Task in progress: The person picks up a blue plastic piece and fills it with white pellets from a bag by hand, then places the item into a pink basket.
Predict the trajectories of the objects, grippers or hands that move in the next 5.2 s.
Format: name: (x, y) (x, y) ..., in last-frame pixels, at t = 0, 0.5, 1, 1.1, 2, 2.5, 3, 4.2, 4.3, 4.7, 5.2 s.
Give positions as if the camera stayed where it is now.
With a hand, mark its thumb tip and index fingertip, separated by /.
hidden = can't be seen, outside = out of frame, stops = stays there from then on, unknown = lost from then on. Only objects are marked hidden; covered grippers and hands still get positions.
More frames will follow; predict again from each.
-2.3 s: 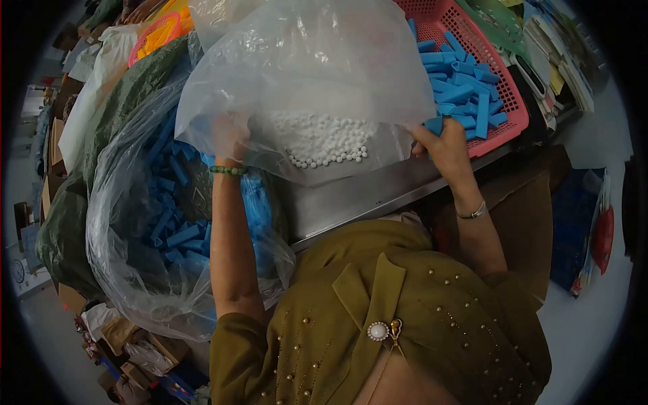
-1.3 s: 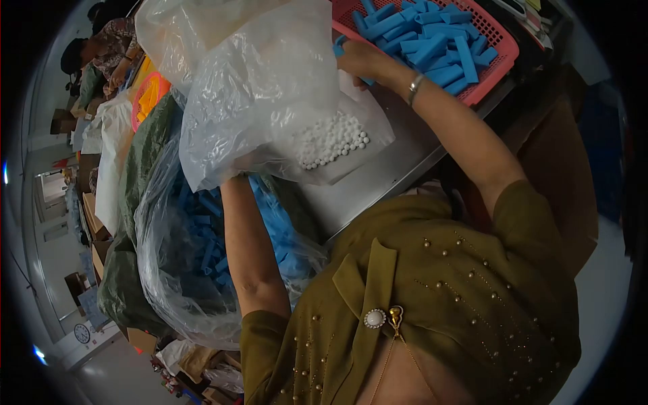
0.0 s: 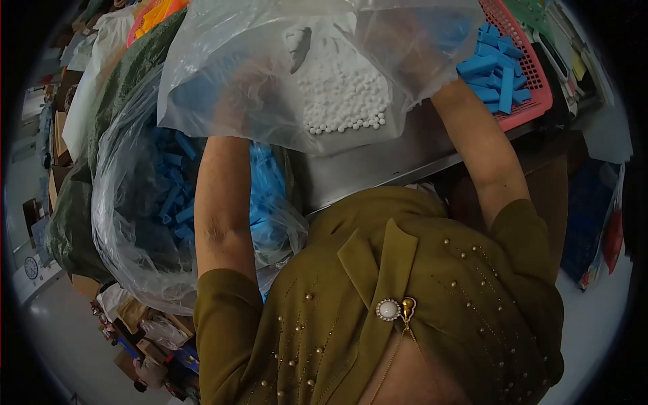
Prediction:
translucent plastic bag of white pellets: (319, 66) (335, 60) (311, 58) (305, 56) (313, 61) (270, 50) (273, 52) (279, 48) (263, 46) (289, 41) (279, 30)
blue triangular plastic tube with flip lid: hidden hidden hidden hidden hidden (377, 27) hidden hidden (371, 7) (373, 10) (376, 13)
left hand: (262, 70)/(272, 67) (259, 62)/(273, 58) (285, 70)/(292, 62) (272, 65)/(279, 54) (281, 60)/(297, 48) (286, 74)/(289, 65) (276, 76)/(277, 69) (230, 73)/(237, 66) (228, 72)/(239, 66) (191, 134)/(196, 126) (295, 9)/outside
right hand: (349, 56)/(352, 55) (346, 52)/(348, 52) (347, 54)/(347, 55) (346, 52)/(346, 54) (347, 35)/(346, 38) (353, 18)/(350, 21) unknown

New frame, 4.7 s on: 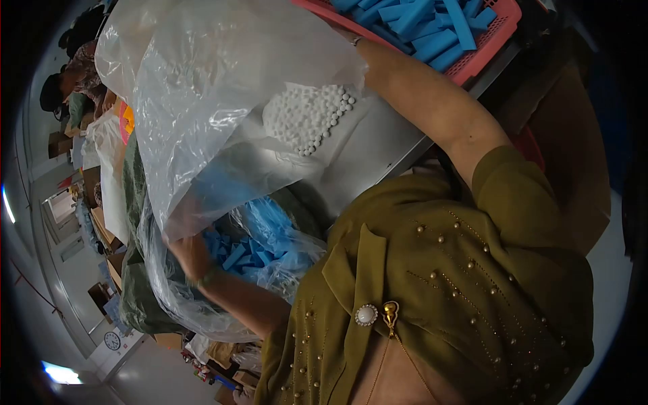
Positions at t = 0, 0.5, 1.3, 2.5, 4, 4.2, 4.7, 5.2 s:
translucent plastic bag of white pellets: (233, 96) (226, 86) (250, 111) (239, 90) (272, 70) (270, 71) (261, 96) (239, 97)
left hand: (194, 212)/(197, 202) (231, 57)/(225, 46) (238, 82)/(230, 72) (207, 118)/(212, 103) (228, 112)/(241, 109) (230, 111)/(241, 108) (230, 119)/(236, 116) (241, 90)/(243, 77)
right hand: (267, 46)/(272, 44) (269, 42)/(276, 41) (270, 53)/(274, 55) (263, 34)/(268, 35) (313, 53)/(319, 51) (296, 47)/(301, 46) (297, 76)/(302, 74) unknown

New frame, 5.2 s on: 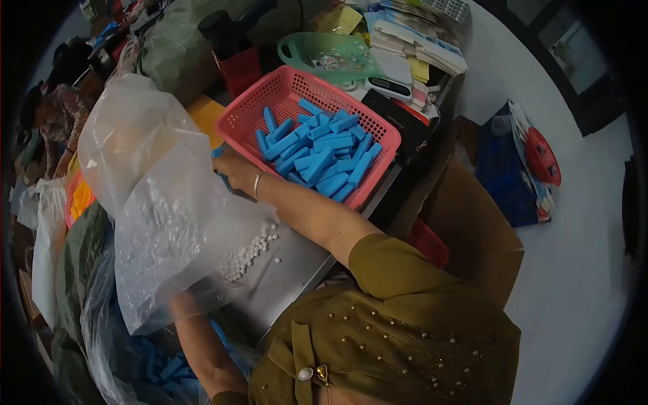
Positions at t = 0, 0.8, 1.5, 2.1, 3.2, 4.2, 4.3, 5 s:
translucent plastic bag of white pellets: (182, 223) (194, 222) (187, 260) (186, 252) (169, 265) (167, 301) (169, 298) (211, 242)
blue triangular plastic tube with flip lid: hidden hidden (298, 231) (284, 210) (275, 189) (297, 194) (297, 196) (250, 191)
left hand: (185, 217)/(187, 205) (177, 233)/(178, 222) (242, 306)/(241, 295) (227, 288)/(229, 283) (211, 292)/(213, 288) (225, 313)/(225, 308) (237, 314)/(234, 306) (189, 209)/(186, 198)

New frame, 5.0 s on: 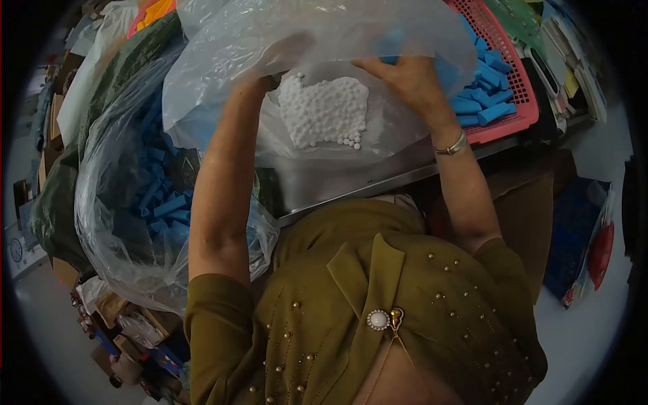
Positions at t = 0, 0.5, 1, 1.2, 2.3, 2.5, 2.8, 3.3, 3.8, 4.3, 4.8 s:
translucent plastic bag of white pellets: (314, 71) (328, 68) (321, 71) (330, 81) (330, 81) (330, 81) (330, 81) (330, 81) (336, 87) (346, 85) (340, 81)
blue triangular plastic tube with flip lid: (390, 48) (387, 72) (397, 129) (397, 130) (406, 134) (402, 135) (396, 135) (392, 133) (370, 181) stops
left hand: (289, 41)/(290, 30) (301, 65)/(299, 62) (321, 96)/(323, 86) (331, 124)/(333, 101) (376, 128)/(385, 118) (347, 132)/(354, 120) (312, 136)/(320, 119) (331, 134)/(337, 111) (359, 162)/(382, 138) (334, 112)/(343, 82) (337, 127)/(349, 101)
right hand: (362, 72)/(357, 64) (358, 97)/(365, 82) (384, 137)/(381, 121) (384, 138)/(381, 122) (400, 141)/(393, 124) (396, 142)/(390, 125) (389, 146)/(384, 125) (386, 146)/(385, 121) (382, 180)/(373, 170) stops

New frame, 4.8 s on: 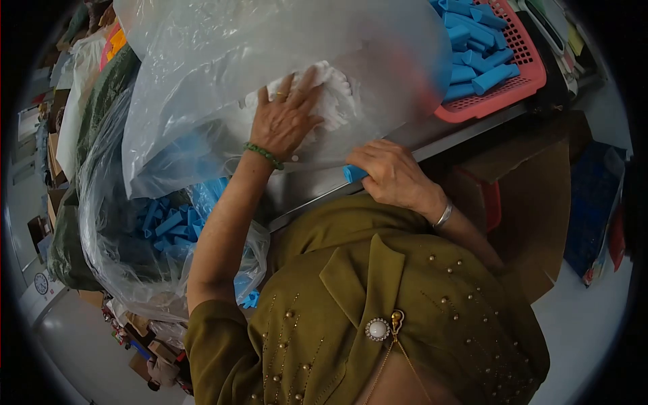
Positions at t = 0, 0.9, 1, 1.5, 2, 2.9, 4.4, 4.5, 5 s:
translucent plastic bag of white pellets: (278, 81) (274, 72) (281, 74) (268, 73) (269, 69) (261, 75) stops
blue triangular plastic tube with flip lid: (354, 173) (347, 150) (347, 151) (350, 151) (344, 148) (330, 93) (345, 102) (351, 103) (368, 106)
left hand: (313, 119)/(321, 88) (262, 64)/(254, 46) (262, 54)/(257, 39) (241, 64)/(238, 50) (261, 36)/(258, 27) (240, 36)/(252, 30) (289, 72)/(279, 60) (324, 71)/(310, 54) (302, 100)/(307, 89)
right hand: (371, 174)/(356, 163) (350, 161)/(343, 141) (351, 164)/(344, 142) (352, 164)/(346, 142) (345, 162)/(338, 137) (323, 113)/(335, 97) (339, 116)/(342, 101) (348, 117)/(348, 103) (359, 121)/(359, 104)

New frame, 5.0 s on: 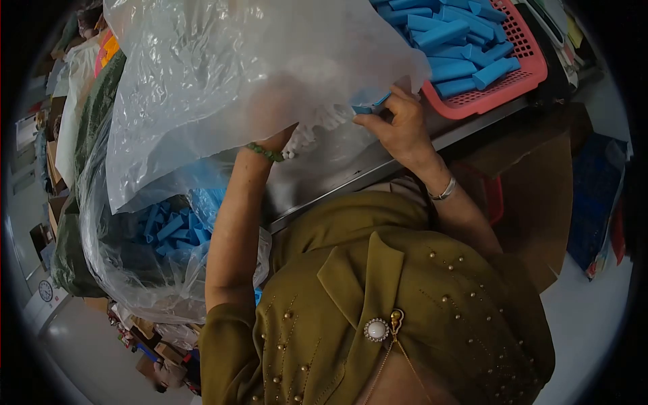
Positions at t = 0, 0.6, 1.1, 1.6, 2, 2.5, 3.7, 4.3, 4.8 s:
translucent plastic bag of white pellets: (253, 81) (259, 98) stops
blue triangular plastic tube with flip lid: (367, 104) (354, 116) (361, 118) (376, 120) (382, 119) (392, 125) (343, 109) (347, 105) (386, 107)
left hand: (299, 99)/(304, 88) (271, 159)/(274, 134) (317, 141)/(323, 119) (321, 128)/(325, 111) (339, 126)/(344, 100) (361, 127)/(372, 115) (313, 113)/(312, 98) (310, 106)/(304, 91) (345, 108)/(348, 92)
right hand: (358, 119)/(358, 102) (353, 132)/(347, 111) (360, 134)/(353, 113) (375, 134)/(367, 113) (378, 136)/(373, 112) (385, 141)/(384, 119) (343, 122)/(345, 109) (350, 122)/(350, 103) (373, 118)/(374, 97)

